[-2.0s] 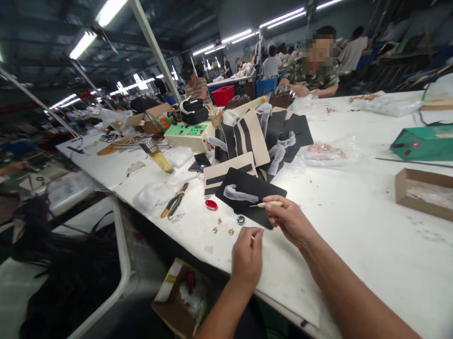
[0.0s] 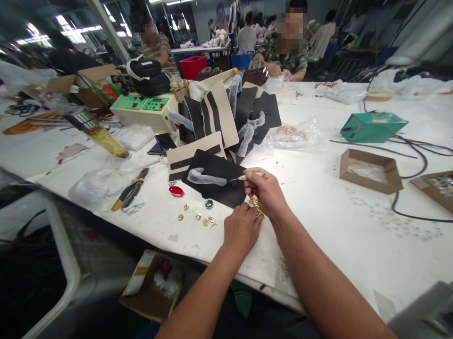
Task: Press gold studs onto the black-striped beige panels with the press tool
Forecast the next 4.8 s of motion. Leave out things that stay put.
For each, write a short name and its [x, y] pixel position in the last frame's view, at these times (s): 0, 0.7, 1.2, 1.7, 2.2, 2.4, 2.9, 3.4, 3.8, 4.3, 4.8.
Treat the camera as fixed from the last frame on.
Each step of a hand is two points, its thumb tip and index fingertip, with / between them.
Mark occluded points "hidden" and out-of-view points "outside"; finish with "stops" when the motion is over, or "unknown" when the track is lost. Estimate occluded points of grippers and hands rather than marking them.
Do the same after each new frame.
white-handled awl: [244, 177] [219, 206] [218, 204] [215, 205] [213, 208] [213, 209] [221, 200] [219, 206] [223, 199] [243, 180] [236, 185]
left hand: [259, 217]/[258, 212] [204, 228]/[206, 227] [199, 223]/[201, 222] [200, 223]/[202, 222] [200, 224]/[202, 222] [201, 225]/[202, 222] [200, 224]/[201, 222] [195, 229]/[196, 221] [221, 235]/[223, 227] [261, 218]/[261, 214] [251, 219]/[252, 217]
right hand: [246, 173]/[245, 174] [217, 207]/[215, 206] [215, 206]/[215, 207] [209, 208]/[211, 205] [208, 209]/[211, 208] [208, 210]/[210, 209] [214, 203]/[217, 201] [216, 209]/[214, 208] [220, 200]/[220, 199] [243, 180]/[242, 177] [235, 186]/[236, 183]

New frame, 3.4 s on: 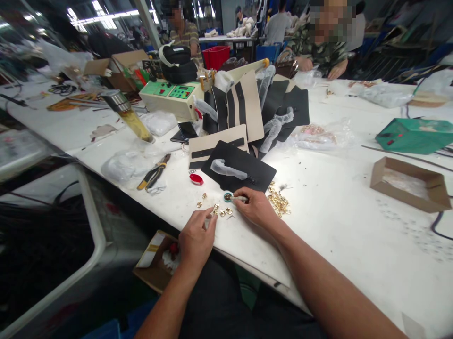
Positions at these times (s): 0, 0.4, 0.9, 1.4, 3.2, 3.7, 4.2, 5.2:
white-handled awl: [239, 198] [245, 191] [269, 175] [262, 178] [248, 188] [253, 182] [260, 177] [240, 197]
small gold stud: hidden hidden [280, 212] [273, 211] [217, 210] hidden hidden hidden
left hand: [215, 216]/[215, 208] [240, 225]/[242, 218] [280, 215]/[280, 211] [270, 215]/[271, 212] [218, 216]/[214, 204] unknown
right hand: [236, 200]/[233, 199] [242, 192]/[241, 191] [271, 174]/[269, 171] [261, 179]/[261, 176] [241, 187]/[242, 189] [249, 182]/[246, 181] [258, 178]/[256, 176] [239, 199]/[237, 200]

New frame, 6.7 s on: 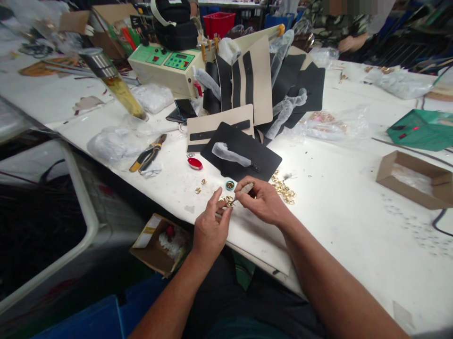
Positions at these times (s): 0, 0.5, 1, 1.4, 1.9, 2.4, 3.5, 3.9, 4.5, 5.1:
white-handled awl: [242, 192] [244, 191] [310, 152] [307, 152] [264, 170] [241, 185] [249, 180] [241, 186] [237, 190] [242, 189]
left hand: [229, 208]/[220, 189] [223, 209]/[215, 189] [254, 208]/[256, 197] [291, 200]/[289, 196] [276, 219]/[273, 220] [250, 215]/[244, 223] [229, 206]/[225, 201] [227, 206]/[222, 203] [226, 204]/[221, 197] [227, 203]/[221, 198]
right hand: [238, 194]/[237, 195] [238, 189]/[240, 195] [315, 146]/[309, 151] [314, 145]/[307, 150] [261, 167]/[259, 169] [239, 185]/[239, 186] [244, 181]/[244, 179] [236, 186]/[237, 185] [235, 190]/[235, 187] [234, 192]/[236, 190]

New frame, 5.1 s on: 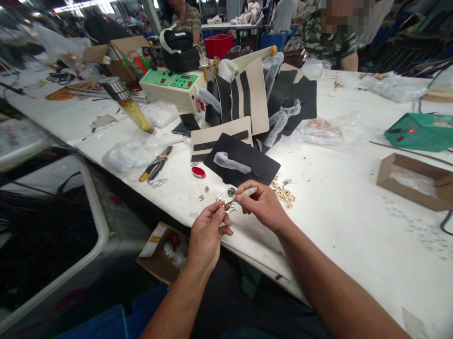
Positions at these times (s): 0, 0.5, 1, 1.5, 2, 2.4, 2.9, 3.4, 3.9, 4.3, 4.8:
white-handled awl: [242, 195] [238, 200] [253, 181] [307, 154] [290, 159] [246, 191] [243, 191] [248, 185] [247, 190] [246, 192] [242, 195]
small gold stud: [226, 207] [221, 207] [205, 204] hidden hidden hidden hidden hidden hidden hidden hidden
small gold stud: hidden hidden hidden hidden hidden [249, 224] [247, 221] [243, 214] [233, 208] [229, 210] [223, 209]
left hand: [228, 208]/[224, 204] [222, 209]/[220, 204] [208, 205]/[209, 202] [284, 214]/[286, 205] [285, 207]/[285, 209] [251, 221]/[249, 220] [251, 225]/[249, 217] [248, 217]/[245, 213] [238, 215]/[235, 210] [227, 211]/[228, 210] [221, 207]/[222, 207]
right hand: [234, 197]/[236, 196] [230, 203]/[231, 202] [248, 179]/[248, 181] [312, 148]/[304, 152] [293, 155]/[287, 157] [243, 191]/[242, 190] [241, 192]/[239, 191] [242, 187]/[244, 184] [242, 190]/[242, 193] [243, 191]/[242, 193] [235, 198]/[235, 196]

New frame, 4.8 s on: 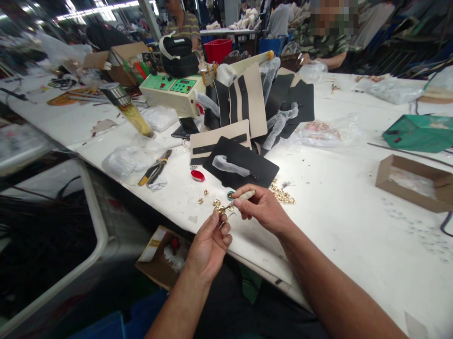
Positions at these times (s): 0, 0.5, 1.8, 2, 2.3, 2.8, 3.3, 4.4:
white-handled awl: [241, 199] [238, 203] [246, 190] [257, 179] [283, 163] [279, 165] [274, 168] [235, 202]
left hand: [220, 211]/[221, 211] [220, 211]/[218, 213] [260, 231]/[265, 225] [268, 216]/[270, 210] [281, 198]/[280, 190] [282, 203]/[279, 201] [281, 209]/[278, 213] [213, 205]/[214, 205]
right hand: [234, 202]/[234, 199] [229, 207]/[230, 205] [243, 191]/[241, 190] [255, 180]/[253, 179] [285, 161]/[280, 162] [280, 163]/[278, 164] [274, 167]/[273, 167] [229, 203]/[229, 202]

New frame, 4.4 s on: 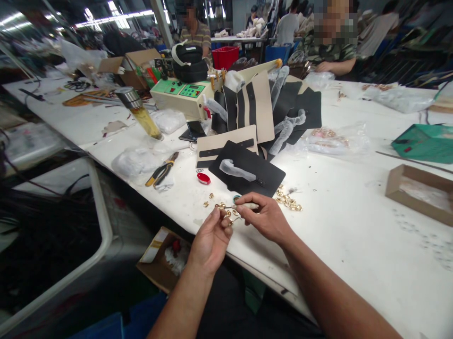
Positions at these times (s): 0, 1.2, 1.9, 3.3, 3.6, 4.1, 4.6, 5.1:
white-handled awl: [242, 206] [249, 199] [253, 196] [282, 175] [277, 179] [247, 198] [232, 212] [233, 212]
small gold stud: [222, 213] [214, 207] hidden hidden hidden hidden hidden hidden
left hand: [220, 208]/[221, 208] [217, 209]/[213, 207] [253, 229]/[255, 222] [279, 204]/[278, 202] [276, 216]/[279, 214] [222, 213]/[218, 213] [212, 209]/[210, 211] [215, 209]/[211, 212]
right hand: [237, 208]/[236, 206] [247, 201]/[245, 199] [249, 194]/[249, 196] [289, 171]/[284, 176] [282, 173]/[279, 178] [246, 197]/[246, 200] [229, 213]/[228, 213] [230, 214]/[228, 213]

